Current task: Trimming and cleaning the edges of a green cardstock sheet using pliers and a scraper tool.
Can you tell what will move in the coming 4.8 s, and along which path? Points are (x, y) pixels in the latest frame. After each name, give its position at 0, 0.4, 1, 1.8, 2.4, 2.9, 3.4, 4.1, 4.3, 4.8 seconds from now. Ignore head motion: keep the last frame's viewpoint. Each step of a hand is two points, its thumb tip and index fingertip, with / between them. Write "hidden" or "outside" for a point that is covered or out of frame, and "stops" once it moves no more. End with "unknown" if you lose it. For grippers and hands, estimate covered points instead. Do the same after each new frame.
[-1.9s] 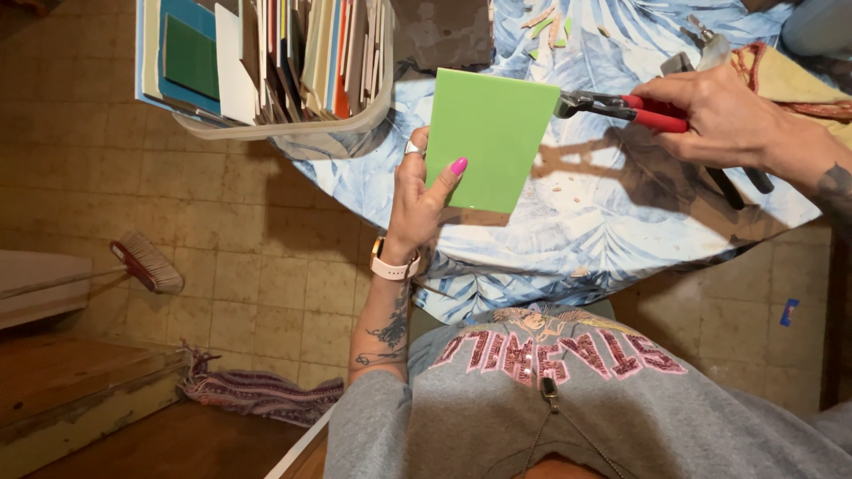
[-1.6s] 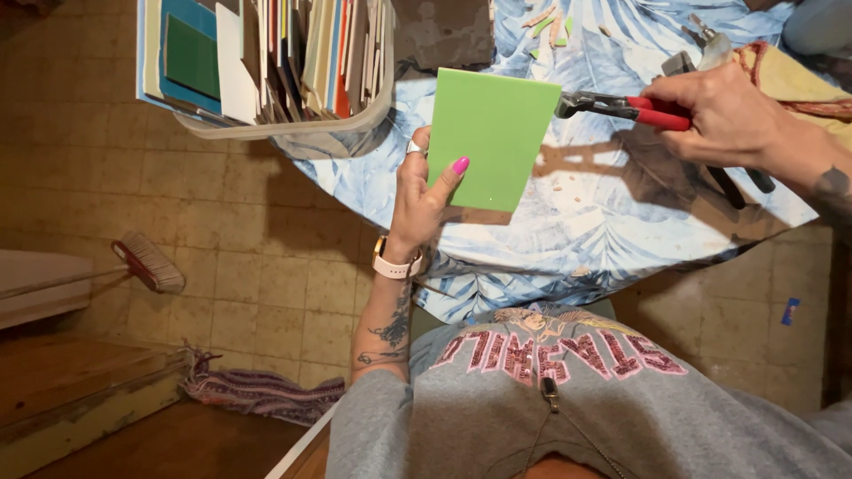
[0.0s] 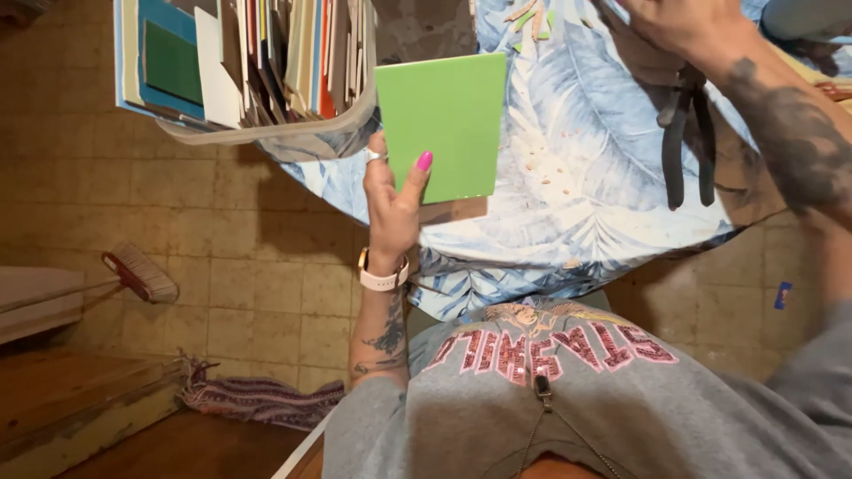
light green sheet: (445, 128) (401, 134) (326, 148) (526, 171) (518, 129) (517, 95) (334, 95) (251, 148) (280, 141) (321, 122)
black-handled pliers: (687, 120) (687, 120) (687, 120) (601, 142) (545, 156) (509, 151) (446, 143) (343, 242) (374, 234) (435, 202)
translucent glass cutter: (677, 49) (677, 49) (677, 49) (677, 49) (710, 11) (523, 127) (328, 164) (263, 233) (283, 224) (318, 198)
yellow cloth with red trim: (819, 77) (819, 77) (819, 77) (819, 77) (819, 77) (819, 77) (729, 53) (456, 145) (546, 141) (767, 112)
left hand: (427, 152)/(409, 123) (391, 168)/(358, 138) (322, 198)/(276, 168) (483, 159)/(511, 132) (482, 145)/(492, 120) (493, 131)/(482, 117) (352, 209)/(309, 151) (225, 235)/(216, 184) (247, 225)/(247, 170) (282, 189)/(285, 132)

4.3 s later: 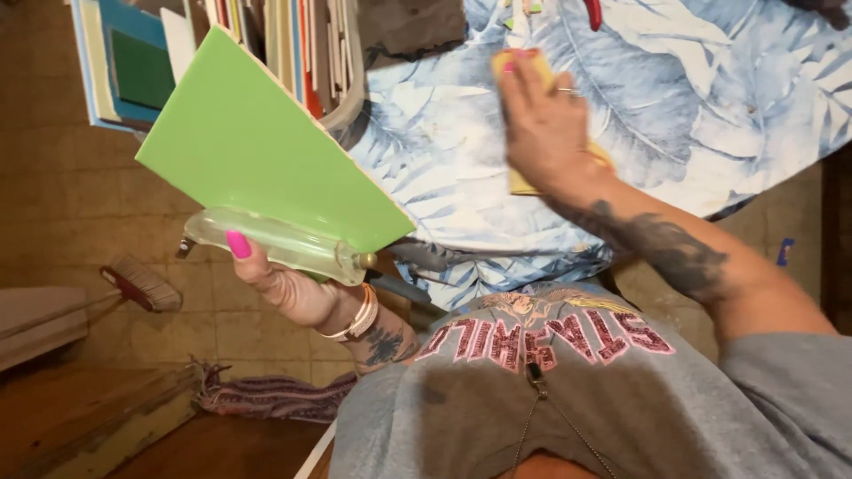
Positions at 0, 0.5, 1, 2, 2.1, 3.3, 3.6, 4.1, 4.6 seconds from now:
light green sheet: (264, 154) (307, 130) (359, 85) (525, 40) (507, 37) (480, 62) (519, 84) (490, 139) (492, 134)
black-handled pliers: (379, 270) (422, 240) (477, 192) (511, 94) (493, 107) (423, 83) (453, 85) (395, 86) (578, 8)
translucent glass cutter: (277, 243) (309, 214) (351, 171) (492, 95) (485, 93) (589, 112) (589, 107) (587, 99) (587, 99)
yellow cloth with red trim: (546, 126) (775, 76) (536, 196) outside stops
left hand: (239, 248)/(232, 187) (272, 207)/(269, 143) (319, 147)/(310, 99) (495, 81)/(481, 71) (488, 80)/(477, 78) (456, 88)/(462, 75) (485, 93)/(486, 89) (439, 97)/(436, 70) (617, 31)/outside
right hand: (521, 120)/(507, 70) (745, 79)/(725, 35) (476, 223)/(444, 199) (646, 85)/(643, 50) (550, 137)/(565, 82) (585, 143)/(616, 113) (550, 132)/(545, 122) (527, 154)/(526, 148) (587, 113)/(608, 64)

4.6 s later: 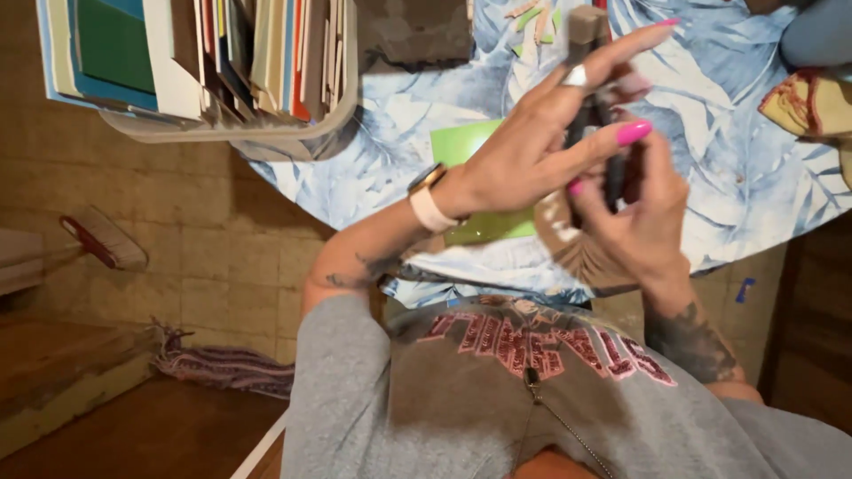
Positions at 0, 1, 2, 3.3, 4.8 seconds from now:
light green sheet: (482, 180) (482, 180) (482, 180) (704, 188) (578, 170)
black-handled pliers: (592, 113) (716, 111) (729, 107) stops
translucent glass cutter: (588, 162) (588, 162) (538, 234) (775, 241) (702, 160)
left hand: (630, 130)/(655, 37) (485, 241)/(469, 140) (507, 191)/(493, 119) (548, 211)/(539, 162) (500, 160)/(507, 127)
right hand: (586, 181)/(615, 136) (740, 135)/(761, 121) (528, 254)/(556, 215) (782, 201)/(783, 177) (642, 150)/(669, 127)

